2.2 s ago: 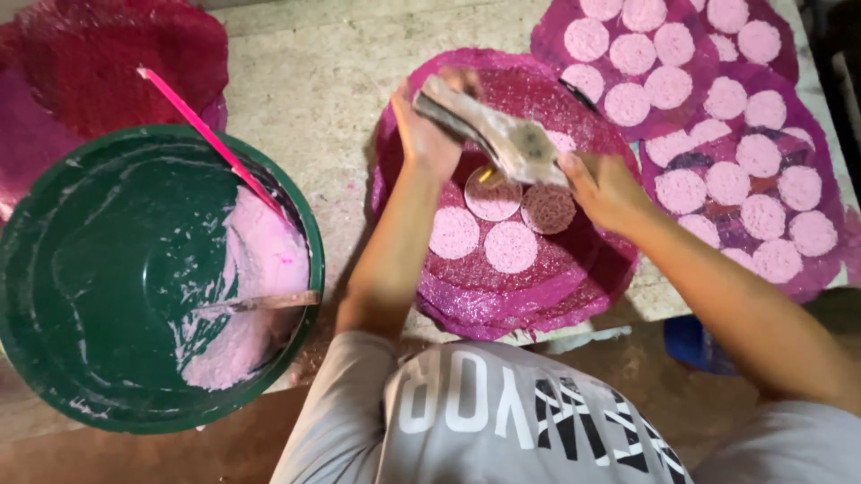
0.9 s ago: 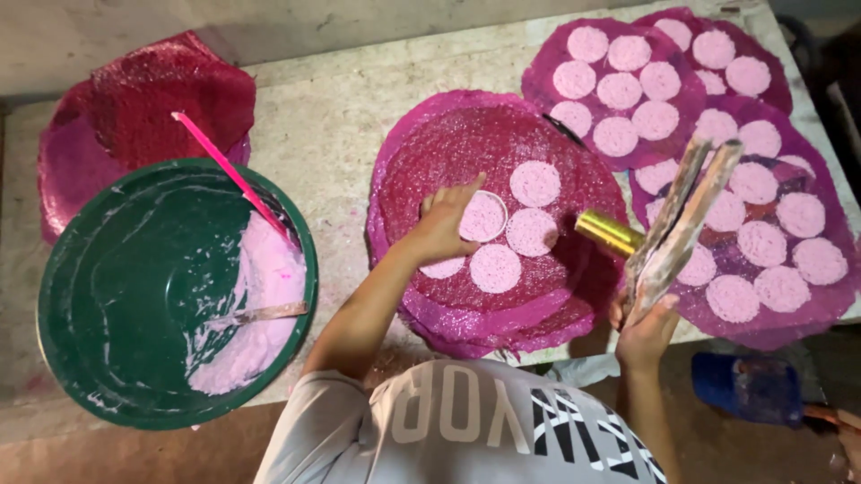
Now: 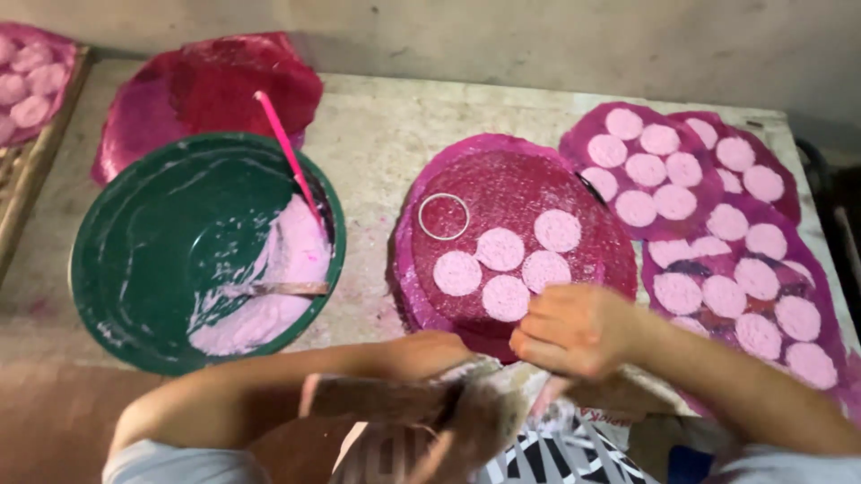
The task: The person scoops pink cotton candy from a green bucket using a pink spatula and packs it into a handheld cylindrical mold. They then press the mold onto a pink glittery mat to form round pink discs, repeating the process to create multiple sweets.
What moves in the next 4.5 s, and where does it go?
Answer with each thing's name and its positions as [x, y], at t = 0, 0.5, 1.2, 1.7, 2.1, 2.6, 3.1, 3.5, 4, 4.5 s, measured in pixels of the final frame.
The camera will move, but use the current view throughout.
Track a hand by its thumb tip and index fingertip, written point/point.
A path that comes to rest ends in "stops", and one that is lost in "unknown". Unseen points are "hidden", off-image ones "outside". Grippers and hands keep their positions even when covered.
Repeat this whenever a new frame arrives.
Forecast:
wooden hand press with gold nozzle: [464, 403] [334, 427] [164, 299] [142, 302] [162, 299] outside outside outside outside [78, 345]
left hand: [449, 393]/[480, 366] [295, 422]/[299, 411] [162, 349]/[178, 331] [137, 355]/[151, 315] [156, 349]/[167, 318] outside outside outside outside [73, 326]/[44, 298]
right hand: [519, 395]/[510, 337] [400, 419]/[426, 399] [161, 287]/[126, 266] [161, 305]/[103, 325] [181, 284]/[94, 307] [187, 301]/[163, 264] [132, 331]/[73, 309] [90, 364]/outside [90, 362]/[2, 347] [335, 282]/[336, 281]

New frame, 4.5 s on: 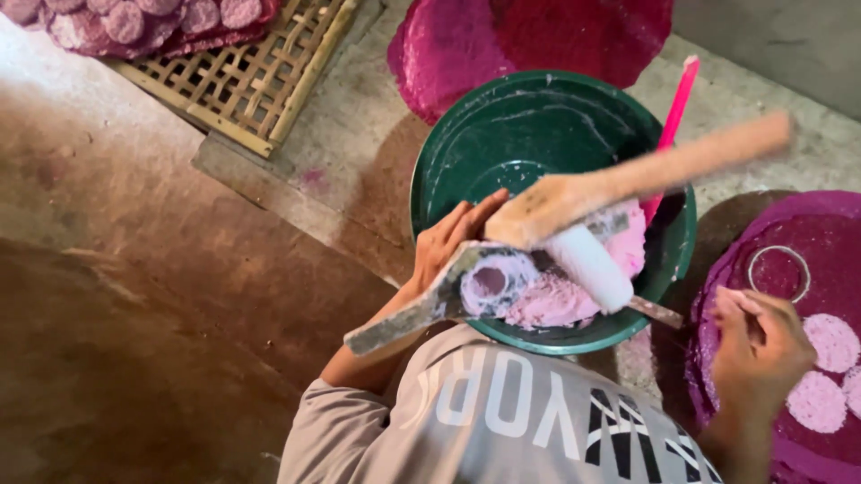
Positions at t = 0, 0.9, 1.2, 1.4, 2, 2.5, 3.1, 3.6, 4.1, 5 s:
wooden hand press with gold nozzle: [504, 255] [472, 230] [468, 229] [461, 222] [468, 211] [465, 212] [468, 203] [470, 206] [466, 200] [451, 189]
pink plastic spatula: [671, 132] [671, 132] [671, 132] [671, 132] [694, 166] [601, 113] [615, 132] [615, 127] [560, 162] [644, 164]
flat wooden stick: [643, 307] [589, 260] [603, 206] [625, 175] [637, 228] stops
left hand: [501, 233]/[496, 196] [445, 202]/[458, 183] [440, 201]/[456, 182] [457, 203]/[451, 177] [465, 195]/[460, 169] [463, 198]/[458, 172] [475, 191]/[458, 158] [447, 179]/[463, 162] [478, 189]/[462, 155] [478, 192]/[454, 154]
right hand: [727, 301]/[727, 300] [610, 293]/[608, 271] [631, 255]/[617, 239] [669, 227]/[663, 216] [667, 190]/[663, 189] [580, 143]/[588, 141] [587, 162]/[586, 162] [559, 166]/[561, 163] [512, 200]/[509, 195] [609, 183]/[597, 172]

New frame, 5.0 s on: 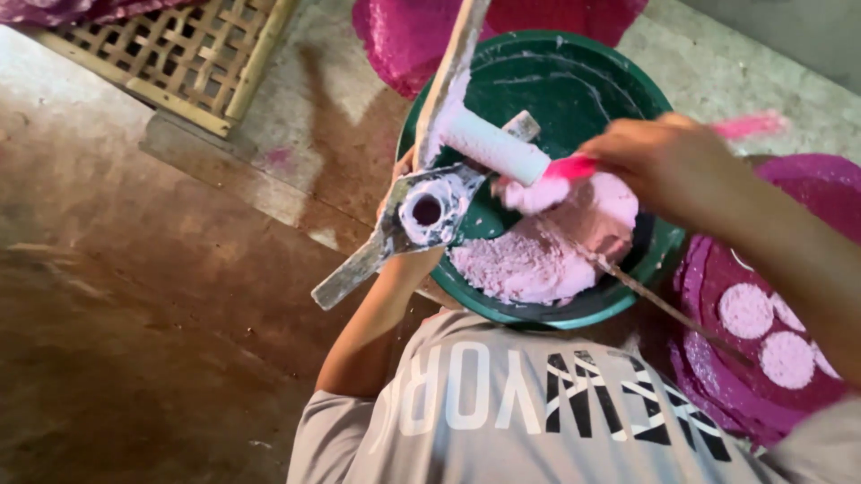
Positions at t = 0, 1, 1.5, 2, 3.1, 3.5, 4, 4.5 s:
wooden hand press with gold nozzle: [430, 188] [427, 182] [413, 144] [395, 130] [402, 127] [407, 120] stops
pink plastic spatula: [639, 151] [540, 160] [539, 172] [532, 174] [582, 228] [605, 237] [661, 198] [665, 217]
flat wooden stick: [646, 296] [646, 296] [646, 296] [646, 296] [646, 296] [646, 296] [646, 296] [729, 250]
left hand: [460, 190]/[431, 148] [456, 184]/[429, 142] [444, 161]/[423, 132] [426, 157]/[403, 125] [432, 155]/[402, 115] [433, 147]/[410, 107] [436, 147]/[414, 110] [438, 150]/[418, 109]
right hand: [602, 173]/[588, 161] [527, 185]/[516, 172] [522, 197]/[499, 209] [515, 222]/[512, 226] [572, 255]/[559, 246] [629, 276]/[578, 254] [656, 212]/[637, 194] [731, 260]/[700, 231]

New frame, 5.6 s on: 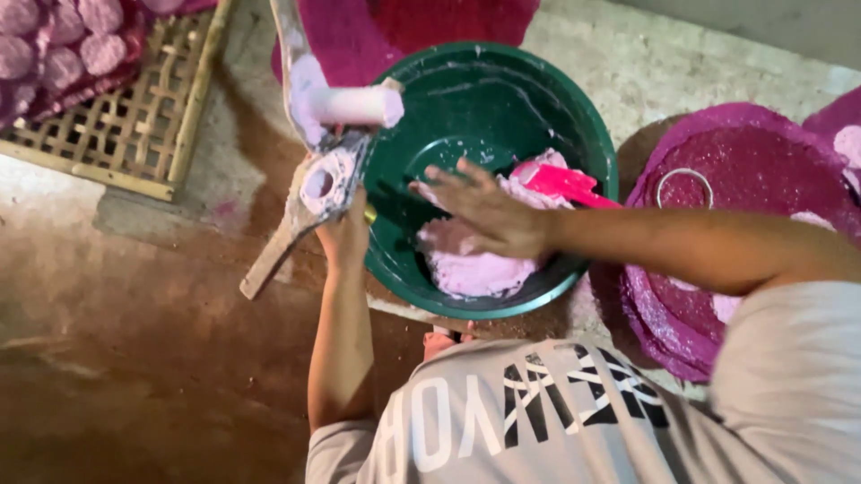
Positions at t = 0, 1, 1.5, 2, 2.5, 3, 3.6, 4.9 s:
wooden hand press with gold nozzle: [323, 164] [315, 154] [319, 160] [328, 150] [437, 191] [407, 194] [424, 207] [358, 121]
flat wooden stick: hidden [546, 206] [480, 229] [545, 293] [549, 217] [612, 222] [567, 254] [531, 183]
left hand: [354, 184]/[329, 152] [352, 175]/[315, 140] [351, 174]/[320, 145] [362, 160]/[331, 134] [451, 215]/[432, 154] [434, 219]/[408, 161] [447, 229]/[420, 165] [389, 120]/[325, 59]
right hand: [467, 250]/[437, 194] [569, 193]/[588, 208] [518, 239]/[476, 218] [596, 292]/[564, 265] [583, 214]/[525, 189] [574, 237]/[539, 213] [503, 258]/[495, 236] [532, 203]/[521, 164]

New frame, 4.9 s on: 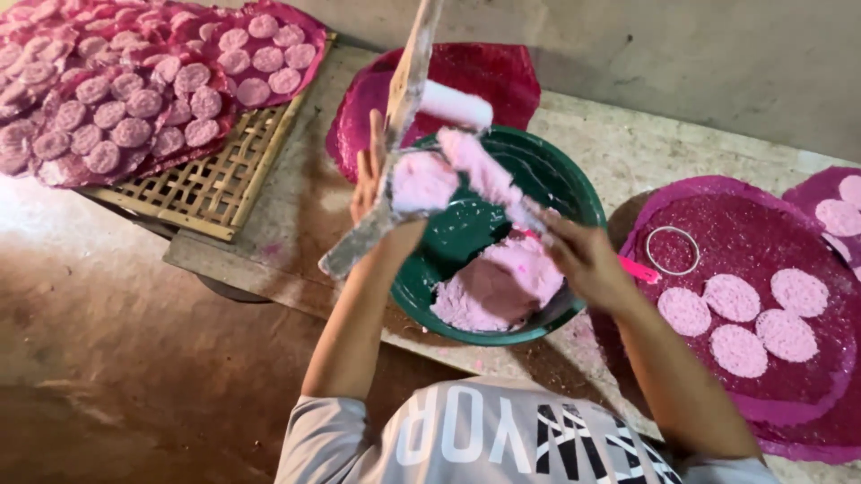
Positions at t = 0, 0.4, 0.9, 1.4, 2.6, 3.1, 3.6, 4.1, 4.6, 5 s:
wooden hand press with gold nozzle: [404, 164] [403, 145] [360, 132] [676, 326] outside outside outside outside [805, 294] [754, 282]
thin white ring mold: [671, 250] [671, 250] [671, 250] [671, 250] [671, 250] [671, 250] [703, 307] [710, 308] stops
flat wooden stick: [538, 226] [485, 231] [527, 257] hidden [528, 263] stops
stack of round glittery pink mats: [743, 307] [743, 307] [743, 307] [743, 307] [706, 290] [780, 285] [814, 272] stops
left hand: [427, 164]/[385, 120] [413, 148]/[380, 111] [399, 175]/[394, 162] [578, 354]/[606, 316] [612, 231]/[608, 220] [653, 330]/[627, 276] [705, 338]/[690, 265] [694, 253]/[649, 208] [674, 189]/[715, 206] [625, 197]/[657, 211]
right hand: [539, 242]/[530, 210] [493, 249]/[486, 219] [546, 279]/[536, 246] [842, 327]/[799, 214] outside/[858, 383] outside outside outside/[857, 363] outside/[847, 367] [810, 297]/[808, 358]

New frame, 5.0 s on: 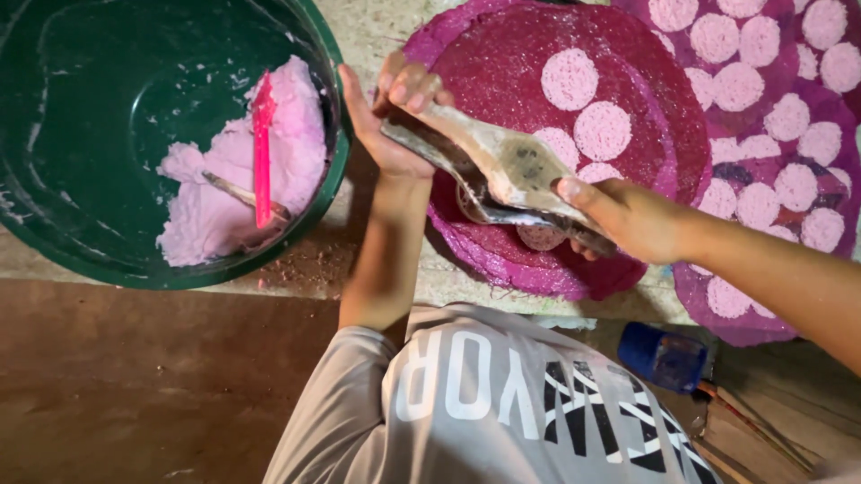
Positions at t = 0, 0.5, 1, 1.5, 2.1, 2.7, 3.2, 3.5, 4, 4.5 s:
wooden hand press with gold nozzle: [509, 172] [504, 152] [536, 154] [514, 150] [726, 197] [706, 201] [511, 140] [460, 117] [464, 98] [496, 107]
thin white ring mold: [484, 198] [484, 198] [484, 198] [484, 198] [497, 208] [464, 143] [456, 147] [448, 152] stops
left hand: [342, 75]/[383, 93] [340, 38]/[389, 64] [391, 46]/[433, 69] [367, 30]/[432, 13] [494, 246]/[500, 156] [445, 154]/[449, 95] [408, 23]/[431, 37] [345, 22]/[363, 47] [355, 20]/[371, 42] [395, 23]/[404, 47]
right hand: [564, 181]/[573, 240] [560, 173]/[571, 215] [587, 172]/[598, 226] [575, 181]/[563, 188] [721, 280]/[656, 241] [699, 276]/[644, 239] [566, 147]/[555, 195] [512, 120]/[531, 173] [512, 104]/[533, 149] [543, 115]/[560, 156]

